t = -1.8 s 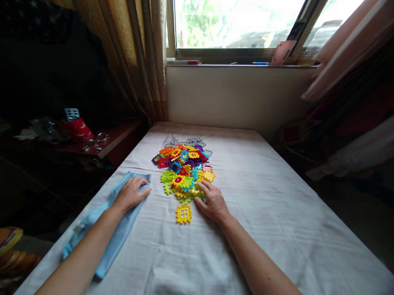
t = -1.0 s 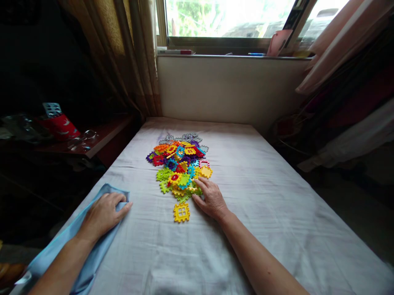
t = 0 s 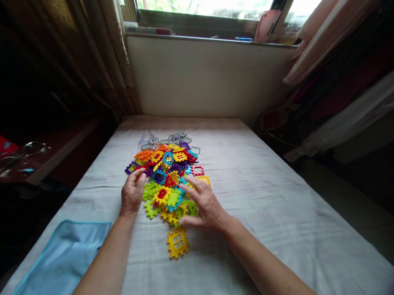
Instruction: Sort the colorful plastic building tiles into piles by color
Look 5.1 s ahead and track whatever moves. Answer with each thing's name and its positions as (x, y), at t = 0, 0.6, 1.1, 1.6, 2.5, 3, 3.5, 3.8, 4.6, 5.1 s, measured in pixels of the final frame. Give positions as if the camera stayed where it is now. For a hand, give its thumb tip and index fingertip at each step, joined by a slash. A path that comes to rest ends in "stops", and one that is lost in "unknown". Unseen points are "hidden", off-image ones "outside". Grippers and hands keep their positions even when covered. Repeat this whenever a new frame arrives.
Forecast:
pile of colorful plastic tiles: (166, 176) (162, 175) (163, 183) (163, 184) (167, 178) stops
solid yellow square tile: (205, 180) (205, 180) (205, 180) (205, 180) (205, 180) (205, 180) (205, 180) (218, 185) (230, 167) (229, 168)
left hand: (143, 173)/(143, 169) (140, 172)/(142, 168) (133, 173)/(129, 164) (142, 174)/(150, 172) (145, 175)/(151, 177) (120, 178)/(130, 178) (114, 180)/(123, 174) stops
right hand: (178, 224)/(177, 189) (167, 163)/(169, 148) (146, 157)/(154, 152) (174, 203)/(167, 177) (230, 163)/(222, 159) (231, 165)/(226, 163) (218, 177)/(216, 173) (221, 195)/(215, 177) (226, 171)/(233, 166) (205, 177)/(208, 179)

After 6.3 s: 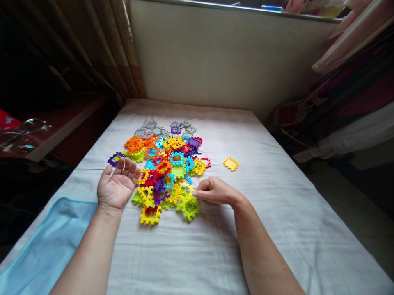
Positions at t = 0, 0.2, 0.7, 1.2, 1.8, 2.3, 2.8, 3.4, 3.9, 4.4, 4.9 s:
yellow cutout tile: (184, 191) (185, 190) (188, 186) (235, 160) (230, 164) (234, 163) (234, 163) hidden hidden hidden hidden
yellow lattice tile: (199, 167) (199, 167) (199, 167) (199, 167) (199, 167) (199, 165) (209, 162) (233, 161) stops
yellow cutout tile: hidden hidden hidden (174, 193) (174, 193) (174, 193) (174, 193) (174, 193) (174, 193) (174, 195) (207, 174)
right hand: (192, 195)/(209, 198) (193, 188)/(195, 191) (193, 184)/(197, 187) (239, 158)/(240, 161) (233, 160)/(230, 160) (199, 174)/(201, 161) (211, 168)/(212, 157) (231, 164)/(238, 157) (207, 166)/(204, 167) (178, 187)/(181, 193) (211, 169)/(213, 176)

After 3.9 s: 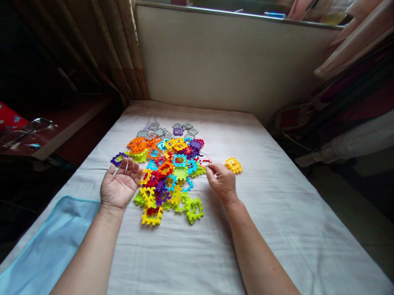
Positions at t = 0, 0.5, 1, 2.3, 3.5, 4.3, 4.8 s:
yellow cutout tile: (176, 195) (175, 197) (208, 176) (230, 169) (230, 169) (230, 169) hidden
yellow cutout tile: (148, 197) (148, 197) (148, 197) (148, 197) (143, 200) (136, 203) (226, 165)
right hand: (208, 168)/(205, 169) (180, 188)/(183, 194) (213, 171)/(215, 178) (187, 178)/(185, 179) (156, 193)/(155, 192) (149, 202)/(148, 202) (234, 162)/(232, 163)

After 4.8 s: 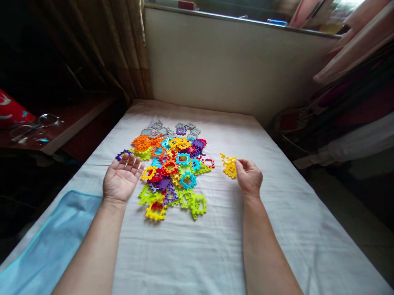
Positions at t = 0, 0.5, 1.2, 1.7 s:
yellow cutout tile: (228, 164) (232, 166) (223, 171) (223, 171)
left hand: (118, 159)/(125, 156) (117, 159)/(125, 156) (124, 158)/(133, 156) (123, 159)/(130, 156)
right hand: (236, 161)/(234, 162) (241, 165)/(239, 166) (178, 173)/(175, 171) (156, 180)/(156, 181)

